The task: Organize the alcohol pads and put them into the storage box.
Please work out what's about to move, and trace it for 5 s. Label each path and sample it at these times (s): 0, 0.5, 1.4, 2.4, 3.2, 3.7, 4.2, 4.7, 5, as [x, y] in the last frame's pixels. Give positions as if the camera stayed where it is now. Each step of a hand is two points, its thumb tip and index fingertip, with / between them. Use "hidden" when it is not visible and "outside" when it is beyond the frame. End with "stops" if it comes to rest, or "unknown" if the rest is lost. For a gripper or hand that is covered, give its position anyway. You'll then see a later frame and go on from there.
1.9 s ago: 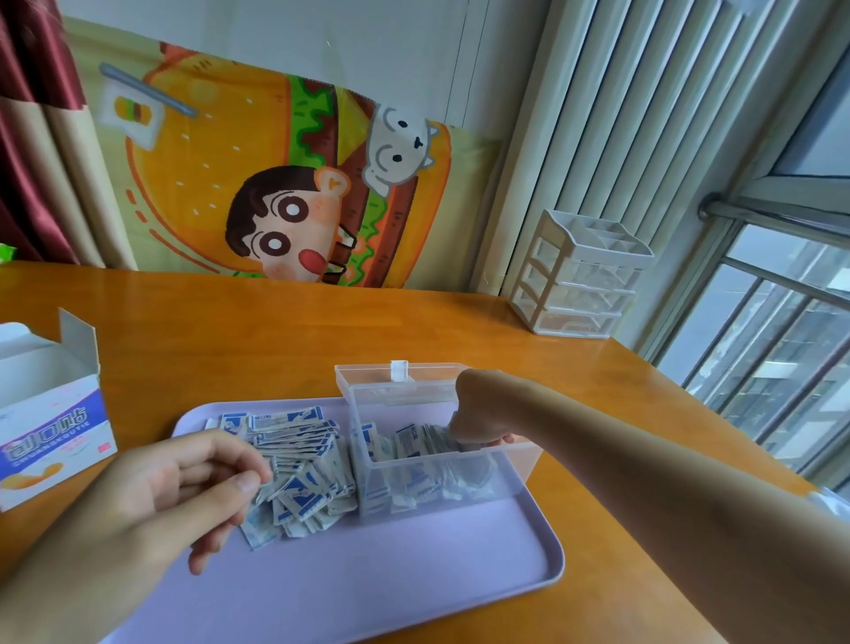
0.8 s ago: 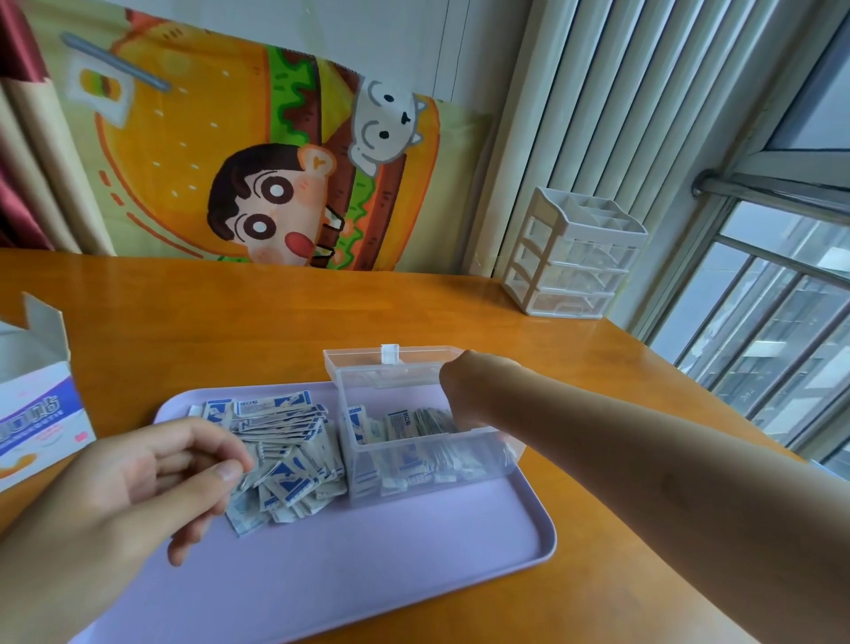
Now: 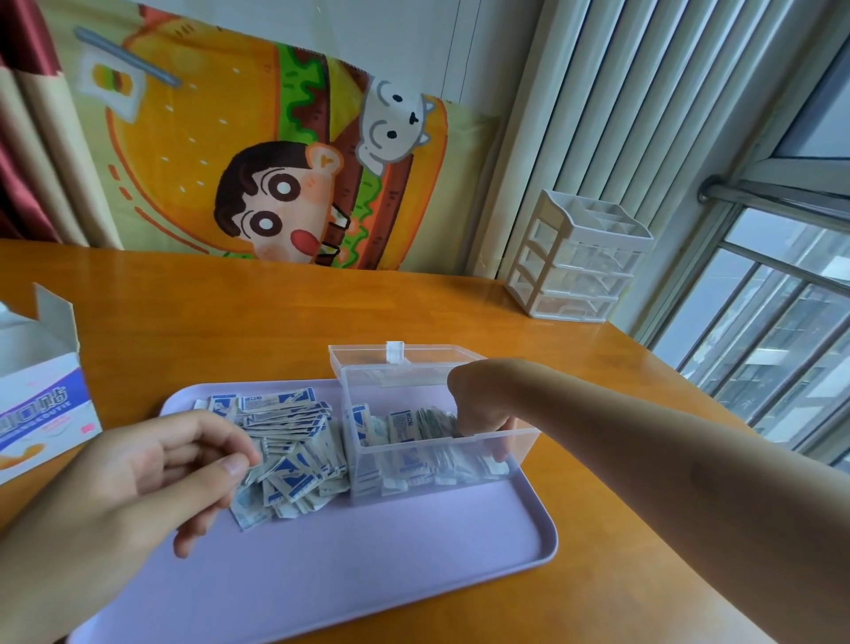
left hand: [227, 481]/[254, 465] [224, 484]/[256, 463] [224, 481]/[256, 462] [228, 481]/[258, 461] [230, 476]/[259, 462] [226, 478]/[256, 461] [221, 475]/[253, 455] [222, 481]/[258, 460] [242, 489]/[258, 463]
right hand: [462, 424]/[477, 422] [460, 402]/[472, 409] [422, 431]/[456, 416] [444, 417]/[468, 419] [446, 422]/[465, 416] [418, 408]/[450, 411] [402, 426]/[430, 422] [407, 417]/[430, 422] [400, 424]/[424, 427]

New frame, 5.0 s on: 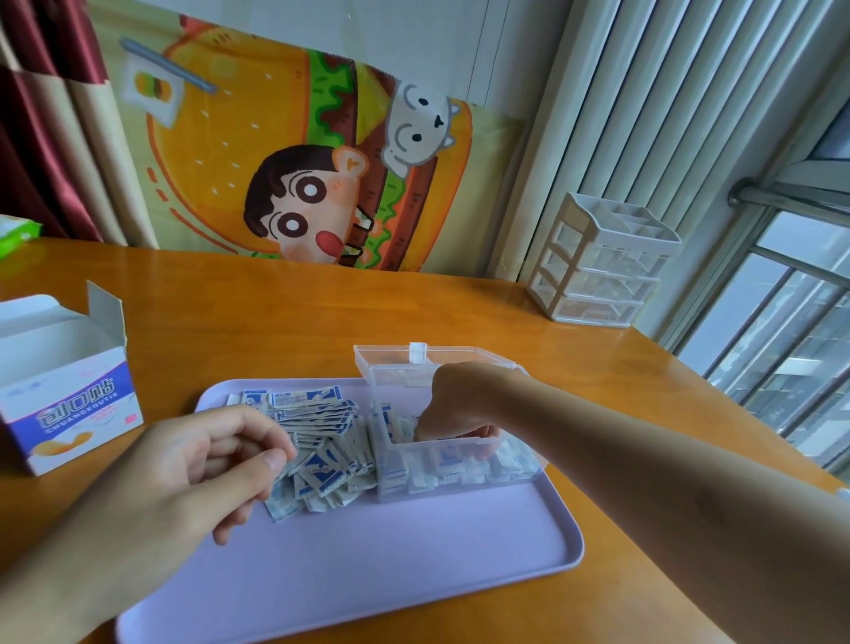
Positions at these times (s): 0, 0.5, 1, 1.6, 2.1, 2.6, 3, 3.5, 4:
stack of blue-and-white pad packets: hidden hidden hidden hidden hidden [164, 378] [171, 395] [167, 381] [191, 392]
left hand: [290, 480]/[296, 457] [278, 477]/[290, 457] [195, 403]/[212, 414] [175, 404]/[192, 419] [216, 419]/[213, 375] [165, 385]/[200, 375] [175, 391]/[188, 405] [173, 373]/[205, 391] [192, 391]/[236, 379]
right hand: [425, 424]/[449, 427] [430, 421]/[451, 429] [450, 385]/[468, 395] [256, 431]/[243, 429] [246, 396]/[249, 414] [280, 338]/[262, 355] [305, 407]/[296, 398] [221, 323]/[264, 366] [206, 401]/[213, 392]

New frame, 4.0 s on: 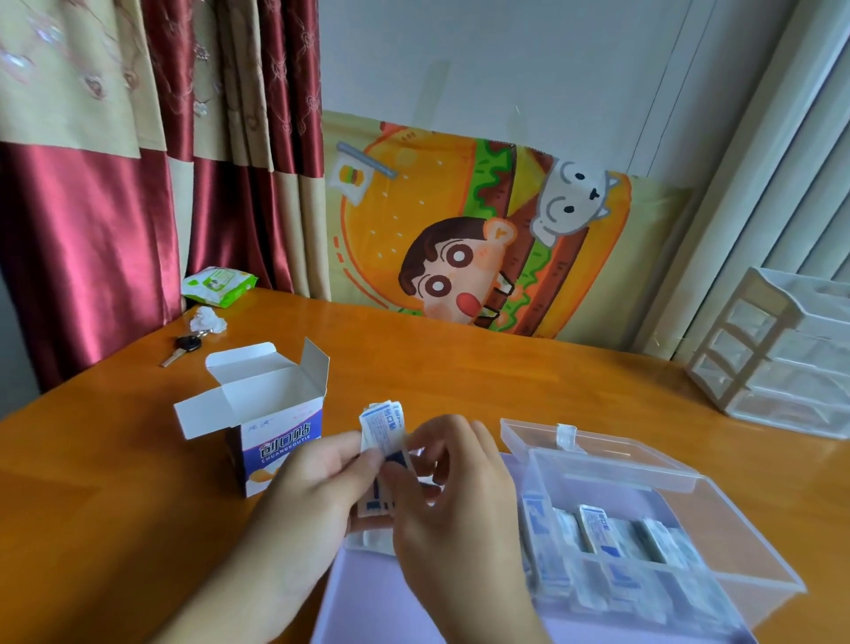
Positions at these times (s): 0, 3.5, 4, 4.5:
stack of blue-and-white pad packets: [381, 455] [341, 437] [354, 448] [369, 459]
blue-and-white pad packet: hidden [420, 423] [416, 470] hidden
left hand: [377, 452]/[419, 450] [354, 401]/[389, 408] unknown
right hand: [392, 467]/[405, 462] [435, 435]/[434, 431] [420, 462]/[419, 467] [425, 483]/[400, 479]

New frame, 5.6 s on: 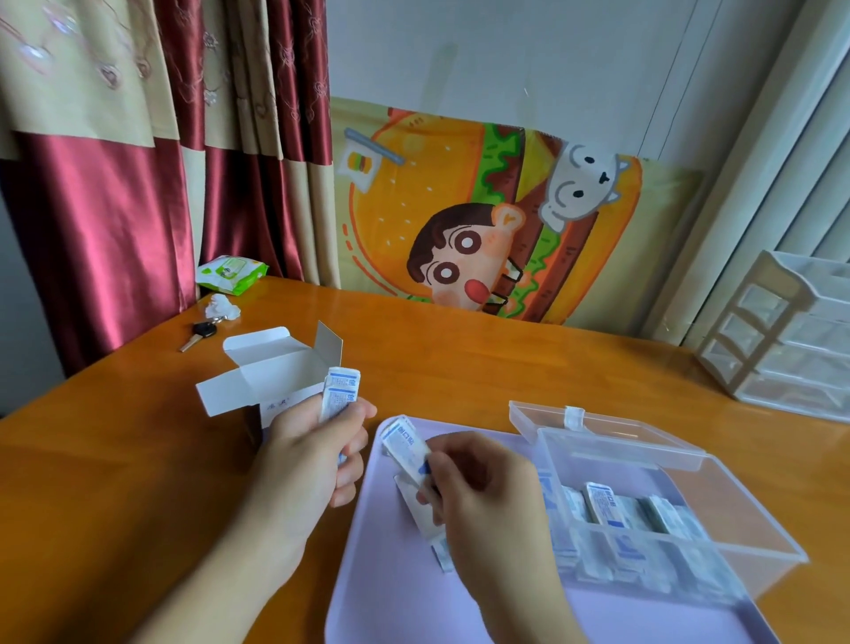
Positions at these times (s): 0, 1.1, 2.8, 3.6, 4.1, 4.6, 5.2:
stack of blue-and-white pad packets: [337, 405] [350, 420] hidden [398, 430] [447, 431] [607, 417] [561, 488]
small bunch of blue-and-white pad packets: [410, 455] [423, 468] hidden hidden hidden hidden hidden
left hand: [359, 405]/[371, 420] [387, 429]/[396, 449] unknown
right hand: [441, 461]/[418, 465] [427, 459]/[431, 496] unknown

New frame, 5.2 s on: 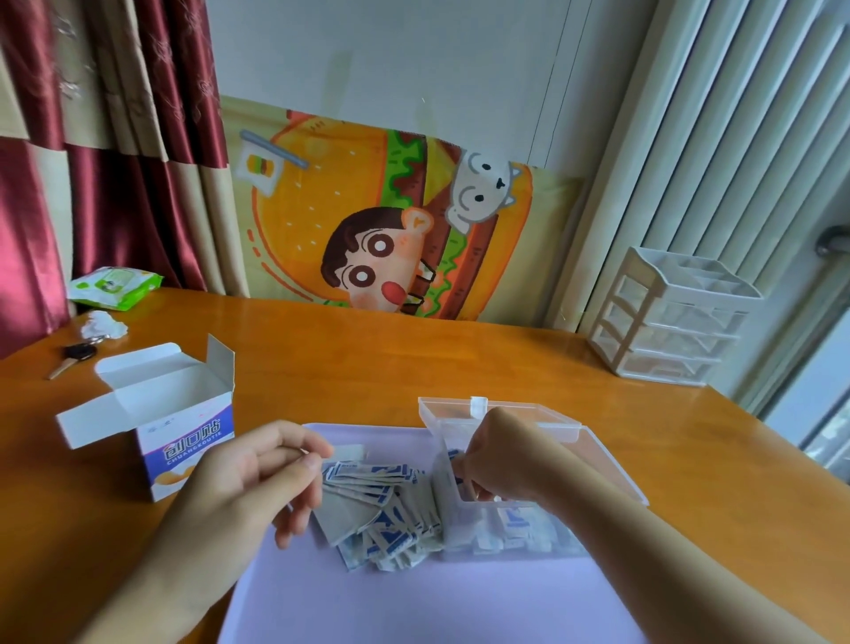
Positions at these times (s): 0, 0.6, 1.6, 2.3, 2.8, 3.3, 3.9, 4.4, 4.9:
stack of blue-and-white pad packets: hidden hidden hidden [279, 443] [309, 456] [308, 446] [317, 444] [326, 447] [345, 447]
left hand: [314, 458]/[332, 466] [301, 451]/[322, 453] [276, 440]/[285, 449] unknown
right hand: [460, 460]/[476, 474] [481, 466]/[480, 479] [365, 469]/[348, 478] [290, 473]/[290, 440] [331, 454]/[337, 458] [342, 443]/[346, 472] [346, 440]/[335, 459] [336, 438]/[324, 453] [371, 431]/[365, 447]

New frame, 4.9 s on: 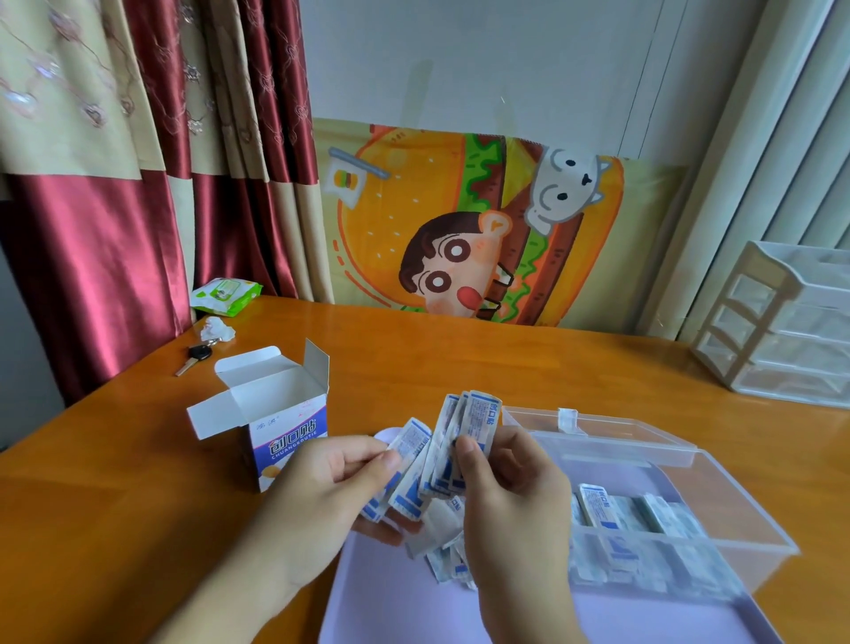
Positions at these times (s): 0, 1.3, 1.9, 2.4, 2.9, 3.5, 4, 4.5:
stack of blue-and-white pad packets: [436, 455] [415, 467] [384, 507] [334, 457] [345, 460] [345, 458] [340, 456] [336, 455]
left hand: [395, 454]/[418, 466] [416, 455]/[446, 456] unknown
right hand: [462, 441]/[457, 457] [422, 463]/[424, 462] [356, 535]/[400, 400] [475, 516]/[445, 445] [423, 526]/[421, 498] [410, 525]/[414, 507] [385, 538]/[402, 527] [407, 506]/[411, 519]

